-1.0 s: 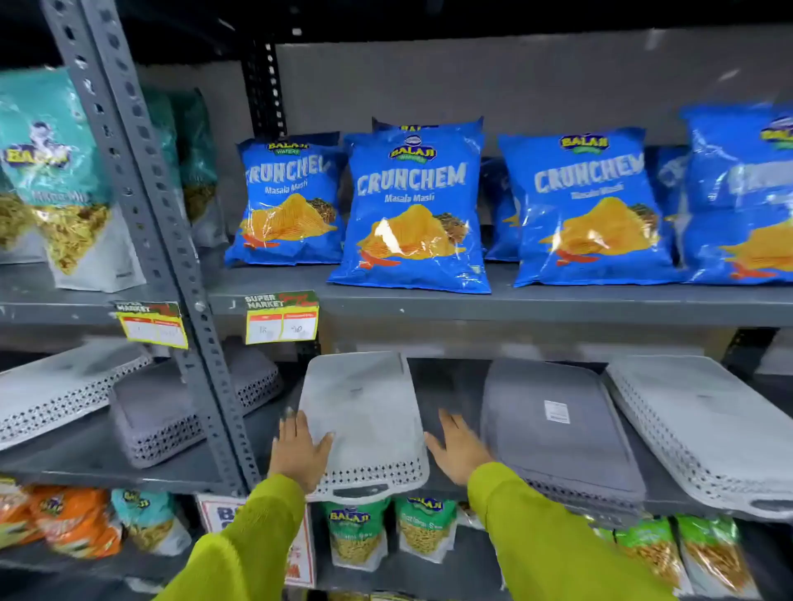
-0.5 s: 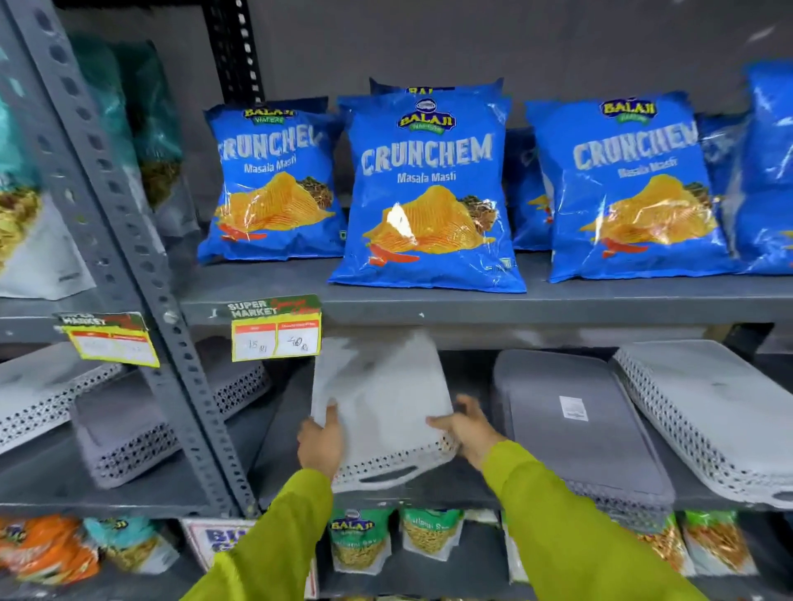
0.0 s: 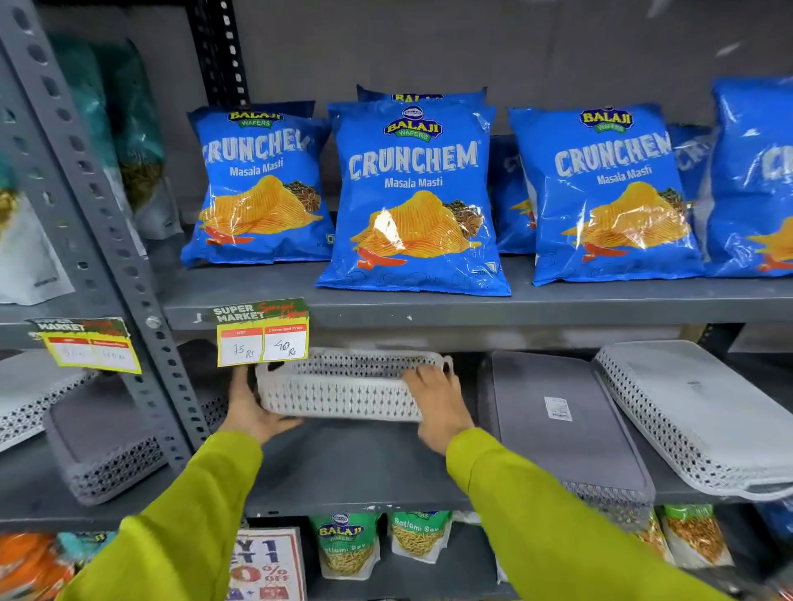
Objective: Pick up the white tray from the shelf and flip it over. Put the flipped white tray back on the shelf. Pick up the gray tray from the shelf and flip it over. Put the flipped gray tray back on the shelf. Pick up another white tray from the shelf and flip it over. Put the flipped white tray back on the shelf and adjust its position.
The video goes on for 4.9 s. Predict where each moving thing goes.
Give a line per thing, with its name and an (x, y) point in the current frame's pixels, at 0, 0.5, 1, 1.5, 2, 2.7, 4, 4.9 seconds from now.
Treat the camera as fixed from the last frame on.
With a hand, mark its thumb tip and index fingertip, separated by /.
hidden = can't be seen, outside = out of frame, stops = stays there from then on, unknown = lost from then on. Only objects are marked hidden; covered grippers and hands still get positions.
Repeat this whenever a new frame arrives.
white perforated plastic tray: (353, 384) (344, 415) (315, 417) (315, 417) (315, 417) (315, 417) (297, 417) (309, 423)
gray perforated plastic tray: (564, 429) (564, 429) (556, 430) (578, 363) (553, 411) (569, 412) (569, 412) (548, 412)
white perforated plastic tray: (698, 413) (698, 413) (698, 413) (698, 413) (698, 413) (687, 418) (718, 414) (719, 415)
left hand: (257, 354)/(289, 369) (326, 421)/(284, 401) (526, 412)/(489, 416) (455, 334)/(464, 347) (471, 429)/(450, 401) (700, 415)/(650, 404) (473, 382)/(455, 382) (464, 433)/(445, 415)
right hand: (433, 423)/(406, 377) (466, 441)/(469, 426) (601, 428)/(620, 449) (602, 376)/(614, 328) (605, 464)/(589, 453) (781, 423)/outside outside (638, 441)/(646, 425)

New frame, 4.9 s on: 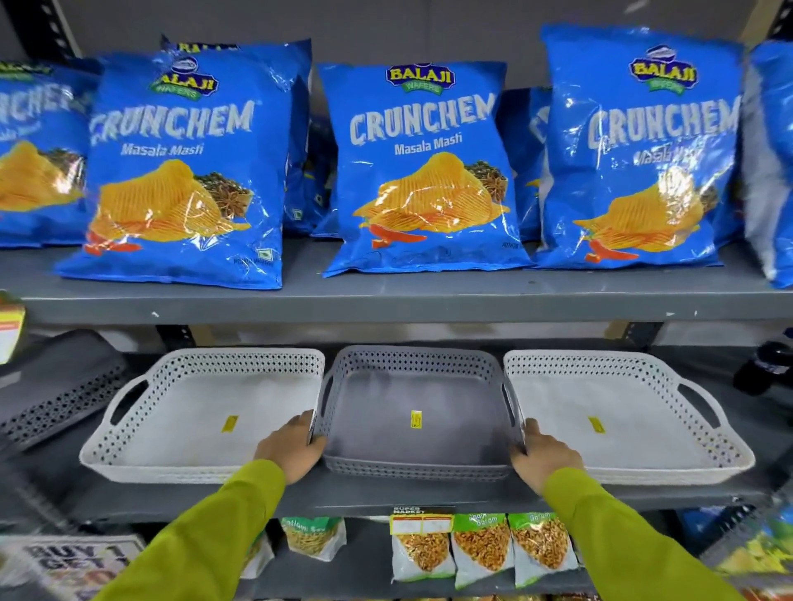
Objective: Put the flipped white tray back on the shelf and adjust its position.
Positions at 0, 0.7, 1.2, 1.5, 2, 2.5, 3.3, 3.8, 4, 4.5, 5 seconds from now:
white perforated plastic tray: (216, 415) (225, 388) (218, 408) (216, 414) (212, 419) (207, 422) (203, 423) (208, 423) stops
gray perforated plastic tray: (418, 413) (410, 377) (412, 400) (411, 415) (410, 424) stops
white perforated plastic tray: (613, 415) (578, 379) (595, 402) (605, 419) (612, 431) (614, 433) (616, 432) (619, 433) (610, 433) stops
left hand: (322, 435)/(314, 414) (327, 394)/(315, 383) (324, 423)/(314, 403) (320, 440)/(309, 413) (315, 447)/(304, 417) (314, 451)/(301, 418) stops
right hand: (512, 444)/(528, 426) (496, 390)/(505, 376) (507, 418)/(519, 387) (512, 436)/(525, 401) (513, 445)/(527, 409) (514, 447)/(527, 410) stops

